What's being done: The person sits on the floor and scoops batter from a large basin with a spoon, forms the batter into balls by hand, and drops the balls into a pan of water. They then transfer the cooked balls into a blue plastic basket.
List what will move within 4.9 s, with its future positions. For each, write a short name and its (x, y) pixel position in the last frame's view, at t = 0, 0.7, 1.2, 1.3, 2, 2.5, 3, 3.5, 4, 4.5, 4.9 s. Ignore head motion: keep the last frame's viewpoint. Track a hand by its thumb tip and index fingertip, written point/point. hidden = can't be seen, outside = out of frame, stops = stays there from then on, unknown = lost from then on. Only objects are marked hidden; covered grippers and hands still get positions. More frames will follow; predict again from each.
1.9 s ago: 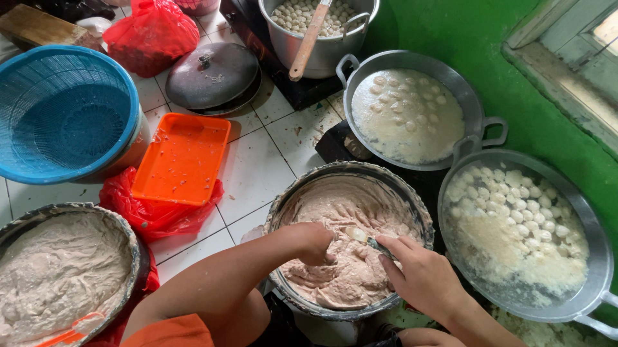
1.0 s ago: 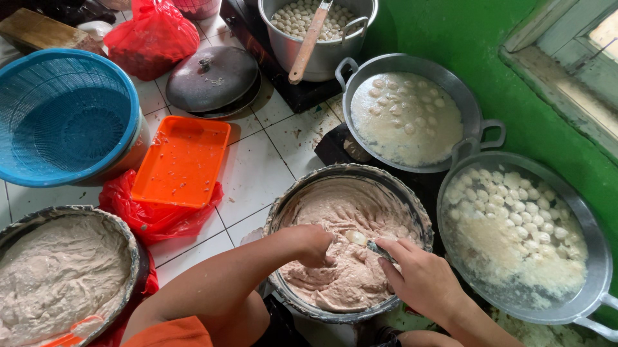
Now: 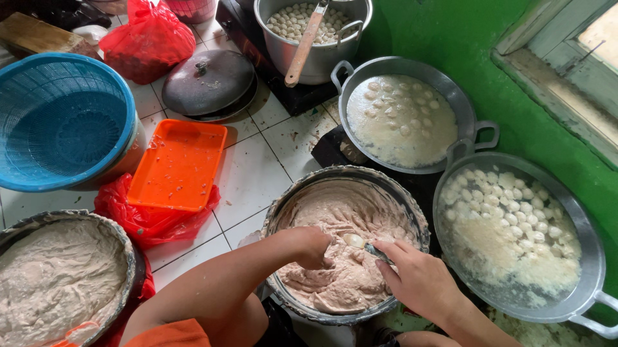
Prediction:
small metal spoon: (367, 248) (367, 250) (362, 248) (361, 247) (346, 251) (340, 252) (337, 254) (337, 254) (337, 256) (338, 256) (348, 240)
left hand: (332, 268)/(320, 248) (333, 267)/(319, 249) (327, 265)/(314, 247) (325, 265)/(312, 246) (310, 265)/(305, 243) (302, 265)/(299, 243) (301, 265)/(291, 244) stops
right hand: (379, 265)/(375, 242) (380, 265)/(375, 243) (373, 264)/(370, 243) (370, 263)/(368, 243) (356, 267)/(354, 247) (348, 270)/(348, 252) (346, 270)/(346, 252) (345, 270)/(346, 254) (345, 273)/(346, 254) (347, 272)/(347, 254) (355, 257)/(355, 234)

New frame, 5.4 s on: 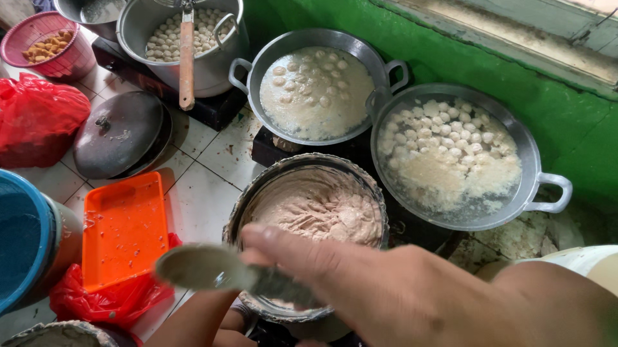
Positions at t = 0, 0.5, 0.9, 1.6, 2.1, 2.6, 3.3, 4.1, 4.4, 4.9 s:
small metal spoon: (241, 277) (342, 203) (318, 227) (342, 231) (353, 213) (450, 177) (467, 200) (461, 191) (429, 207) (401, 227)
left hand: (290, 271)/(282, 254) (294, 270)/(281, 253) (298, 267)/(283, 251) (314, 258)/(300, 244) (318, 257)/(301, 244) (315, 262)/(301, 248) (363, 222)/(346, 217) (367, 213)/(359, 240) (387, 215)/(376, 225) (391, 230)/(383, 225)
right hand: (360, 290)/(329, 223) (370, 271)/(352, 194) (331, 256)/(322, 216) (352, 244)/(342, 214) (362, 229)/(353, 198) (447, 184)/(452, 181) (463, 209)/(474, 197) (469, 205)/(474, 196) (439, 220)/(440, 212) (416, 238)/(409, 223)

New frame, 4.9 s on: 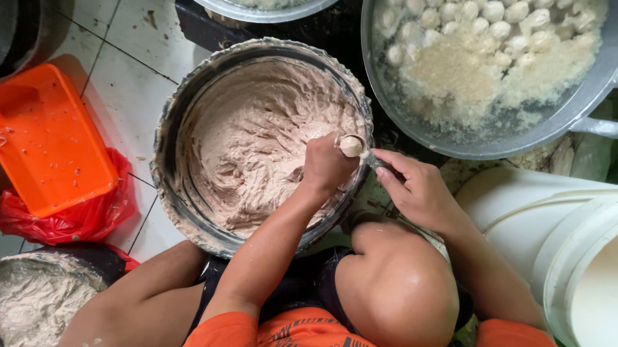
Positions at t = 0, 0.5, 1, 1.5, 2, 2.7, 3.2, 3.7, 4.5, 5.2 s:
small metal spoon: (366, 155) (444, 115) (372, 155) (440, 114) (390, 132) (385, 144) (483, 100) (394, 140) (413, 138) (457, 127)
left hand: (358, 148)/(349, 142) (354, 138)/(340, 149) (368, 148)/(357, 140) (365, 136)/(354, 138) (364, 134)/(348, 135) (380, 132)/(371, 131) (372, 84)/(342, 76) (379, 135)/(368, 126) (376, 129)/(363, 131) (372, 133)/(365, 130)
right hand: (381, 170)/(376, 150) (448, 126)/(452, 101) (387, 173)/(376, 150) (441, 134)/(446, 103) (403, 154)/(396, 128) (397, 162)/(389, 140) (486, 121)/(494, 100) (412, 159)/(407, 138) (424, 156)/(424, 131) (457, 142)/(463, 118)

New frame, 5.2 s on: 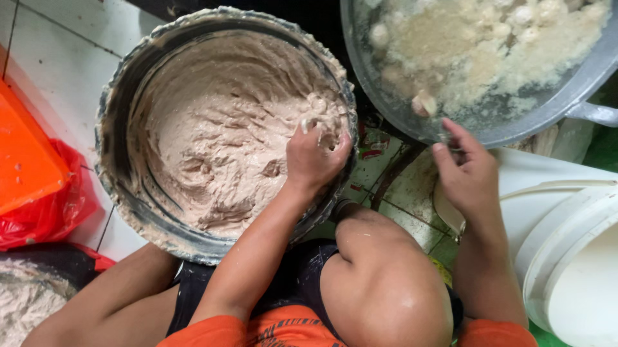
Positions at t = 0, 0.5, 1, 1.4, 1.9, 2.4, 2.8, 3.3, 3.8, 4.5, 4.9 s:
small metal spoon: (436, 127) (353, 149) (386, 68) (408, 53) (349, 133) (409, 70) (348, 135) (389, 93) (360, 117) (350, 135) (431, 72)
left hand: (345, 135)/(336, 131) (349, 138)/(341, 135) (261, 149)/(242, 150) (333, 119)/(321, 122) (339, 116)/(335, 116) (337, 111)/(324, 118) (339, 119)/(333, 118) (339, 111)/(331, 112) (341, 117)/(327, 125) (346, 122)/(342, 117) (329, 81)/(291, 57)
right hand: (436, 145)/(444, 117) (370, 171)/(360, 146) (398, 94)/(400, 62) (417, 79)/(425, 62) (369, 147)/(361, 128) (409, 98)/(411, 66) (363, 150)/(352, 127) (398, 119)/(394, 87) (374, 138)/(364, 111) (367, 152)/(354, 129) (427, 100)/(437, 68)

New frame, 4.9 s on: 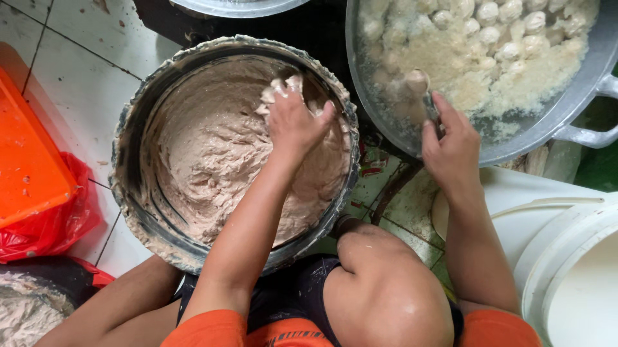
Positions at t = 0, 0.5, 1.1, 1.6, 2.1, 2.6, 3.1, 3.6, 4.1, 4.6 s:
small metal spoon: (428, 99) (372, 138) (426, 134) (359, 158) (442, 120) (405, 135) (357, 168) (439, 130) (360, 164) (446, 117)
left hand: (331, 105)/(296, 83) (351, 132)/(338, 134) (344, 140)/(323, 139) (354, 146)/(344, 143) (258, 79)/(205, 79) (348, 122)/(336, 128) (352, 150)/(343, 142) (345, 141)/(336, 144) (349, 152)/(337, 150) (343, 147)/(330, 145)
right hand: (424, 125)/(433, 96) (390, 155)/(388, 139) (429, 156)/(434, 130) (374, 179)/(370, 153) (442, 147)/(454, 117) (412, 156)/(412, 141) (370, 187)/(361, 166) (433, 150)/(442, 128) (375, 183)/(363, 163) (450, 128)/(459, 110)

